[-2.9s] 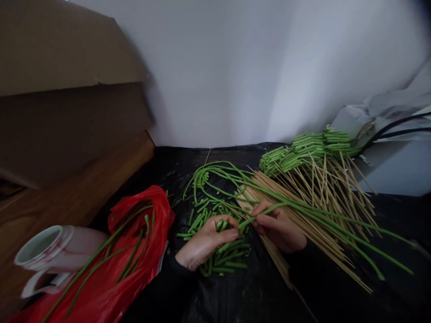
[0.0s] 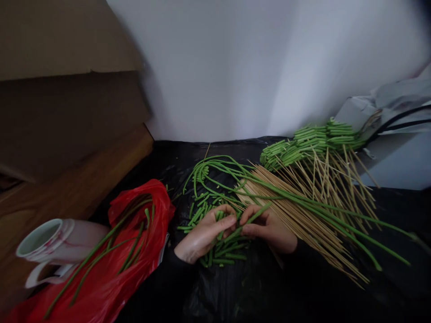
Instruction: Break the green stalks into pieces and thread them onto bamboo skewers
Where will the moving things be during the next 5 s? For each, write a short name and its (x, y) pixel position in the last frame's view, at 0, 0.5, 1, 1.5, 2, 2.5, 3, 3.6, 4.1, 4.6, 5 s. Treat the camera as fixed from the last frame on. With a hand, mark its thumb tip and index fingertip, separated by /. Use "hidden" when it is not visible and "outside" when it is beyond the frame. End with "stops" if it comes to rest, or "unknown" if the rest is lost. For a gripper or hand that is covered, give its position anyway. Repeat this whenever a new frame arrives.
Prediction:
long green stalk: (249, 222) (251, 217) (249, 216) (236, 206) (227, 224) (237, 224) hidden hidden hidden hidden hidden
long green stalk: (308, 206) (308, 206) (308, 206) (308, 206) (308, 206) (308, 206) (308, 206) (300, 196) (301, 181) (329, 167) (290, 181)
handful of green stalk pieces: (220, 220) (225, 222) (226, 222) (216, 215) (212, 218) (223, 226) (209, 222) (209, 221) (210, 221) (216, 225) (227, 229)
left hand: (238, 217)/(235, 221) (245, 230)/(240, 229) (247, 228)/(240, 230) (229, 204)/(227, 209) (230, 207)/(226, 217) (245, 230)/(241, 235) (217, 196)/(218, 208) (215, 199)/(217, 200) (220, 202)/(220, 203) (232, 212)/(236, 214) (247, 229)/(250, 248)
right hand: (242, 231)/(244, 225) (245, 224)/(245, 220) (255, 205)/(258, 208) (244, 211)/(249, 216) (238, 223)/(239, 225) (243, 228)/(242, 234) (246, 214)/(251, 227) (295, 196)/(301, 200) (301, 185)/(300, 183) (332, 167)/(320, 165) (288, 184)/(291, 174)

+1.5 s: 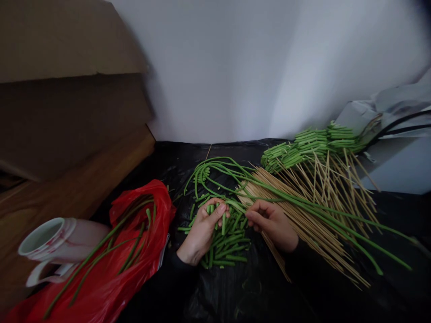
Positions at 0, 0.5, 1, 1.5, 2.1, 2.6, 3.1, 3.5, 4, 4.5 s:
long green stalk: (237, 207) (228, 225) (238, 226) hidden hidden hidden hidden hidden hidden hidden
long green stalk: (310, 209) (310, 209) (310, 209) (310, 209) (300, 198) (302, 183) (330, 170) (291, 183) (280, 186) (284, 191)
handful of green stalk pieces: (217, 216) (213, 219) (224, 227) (210, 223) (210, 222) (211, 222) (217, 226) (228, 230) (231, 237) (224, 223)
left hand: (230, 205)/(227, 210) (231, 208)/(227, 218) (245, 231)/(242, 237) (218, 197)/(219, 209) (216, 200)/(218, 201) (220, 203)/(221, 204) (233, 213)/(237, 215) (248, 230)/(251, 249) (255, 255)/(254, 258) (242, 223)/(238, 224)
right hand: (244, 212)/(250, 218) (239, 225)/(240, 226) (243, 229)/(242, 235) (247, 215)/(251, 228) (295, 198)/(302, 202) (301, 187)/(300, 185) (332, 169)/(320, 167) (289, 186)/(292, 176) (275, 192)/(282, 182) (273, 193)/(275, 189)

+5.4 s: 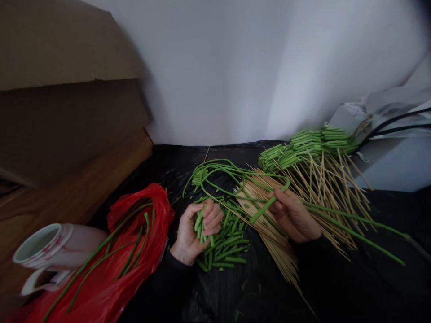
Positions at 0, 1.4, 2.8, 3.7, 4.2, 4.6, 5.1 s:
long green stalk: (283, 190) (309, 209) (305, 219) (309, 215) (309, 211) (303, 216) (301, 212)
handful of green stalk pieces: (202, 226) (224, 228) (204, 209) hidden hidden hidden hidden
left hand: (209, 208)/(205, 219) (244, 233)/(238, 235) (221, 203)/(217, 206) (241, 229)/(240, 227) (234, 218)/(233, 221) (221, 205)/(220, 207) (218, 202)/(224, 210)
right hand: (273, 190)/(276, 193) (256, 214)/(249, 210) (245, 220)/(244, 219) (251, 213)/(256, 218) (260, 207)/(260, 212) (242, 223)/(242, 222) (247, 223)/(252, 228)

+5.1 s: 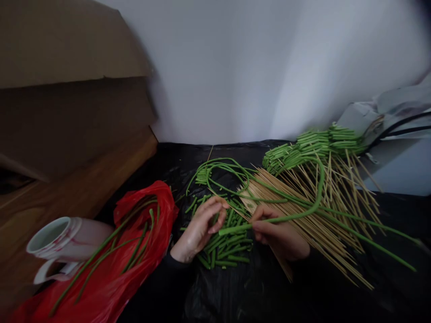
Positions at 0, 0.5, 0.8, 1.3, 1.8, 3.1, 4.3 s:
long green stalk: (307, 213) (304, 206) (291, 211) (285, 211) (266, 205) (269, 210) (281, 220)
handful of green stalk pieces: hidden (224, 225) (217, 216) (213, 216) (228, 231) (230, 234) (227, 223)
left hand: (222, 201)/(227, 209) (245, 232)/(242, 237) (224, 205)/(225, 211) (218, 198)/(220, 208) (248, 247)/(244, 247) (249, 241)/(247, 246) (243, 225)/(242, 232)
right hand: (251, 222)/(255, 227) (264, 210)/(263, 215) (250, 219)/(255, 223) (250, 226)/(253, 231) (254, 221)/(254, 225) (250, 239)/(252, 236) (250, 241)/(253, 238)

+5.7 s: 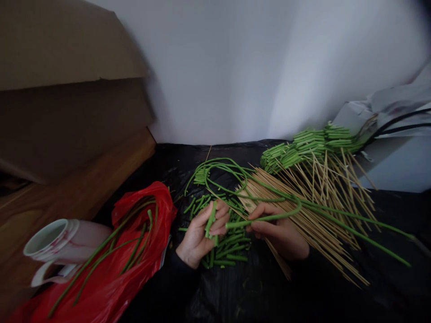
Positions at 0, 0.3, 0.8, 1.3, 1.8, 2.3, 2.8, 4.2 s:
long green stalk: (275, 217) (264, 215) (261, 214) (262, 213) (264, 220) (265, 217) (256, 215) (256, 229)
handful of green stalk pieces: (211, 223) (212, 223) (227, 233) (225, 225) (202, 218) (225, 232) (226, 235) (224, 230)
left hand: (216, 203)/(213, 212) (216, 203)/(222, 212) (248, 242)/(242, 243) (241, 226)/(237, 228) (210, 201)/(211, 210) (246, 247)/(239, 245) (247, 248)/(241, 246) (243, 236)/(241, 236)
right hand: (251, 224)/(252, 220) (252, 226)/(253, 226) (257, 216)/(255, 216) (262, 213)/(259, 213) (251, 230)/(251, 227) (257, 221)/(255, 221) (251, 225)/(251, 223) (246, 244)/(246, 235)

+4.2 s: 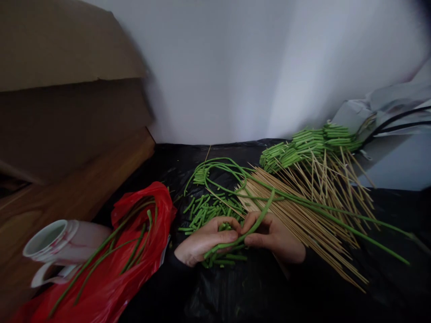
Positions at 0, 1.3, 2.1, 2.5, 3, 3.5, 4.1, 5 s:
long green stalk: (255, 228) (259, 214) (258, 215) (259, 216) (251, 224) (250, 220) (234, 221) (235, 224)
handful of green stalk pieces: (223, 230) (220, 235) (200, 206) hidden hidden hidden hidden hidden
left hand: (242, 235)/(240, 236) (237, 221)/(235, 221) (212, 197)/(211, 196) (236, 224)/(240, 220) (234, 221)/(239, 240) (245, 233)/(242, 239) (211, 197)/(211, 210) (241, 232)/(233, 240)
right hand: (244, 243)/(245, 234) (249, 219)/(249, 215) (245, 222)/(245, 219) (243, 226)/(243, 221) (256, 210)/(257, 214) (254, 209)/(254, 211) (242, 224)/(244, 224) (240, 231)/(236, 233)

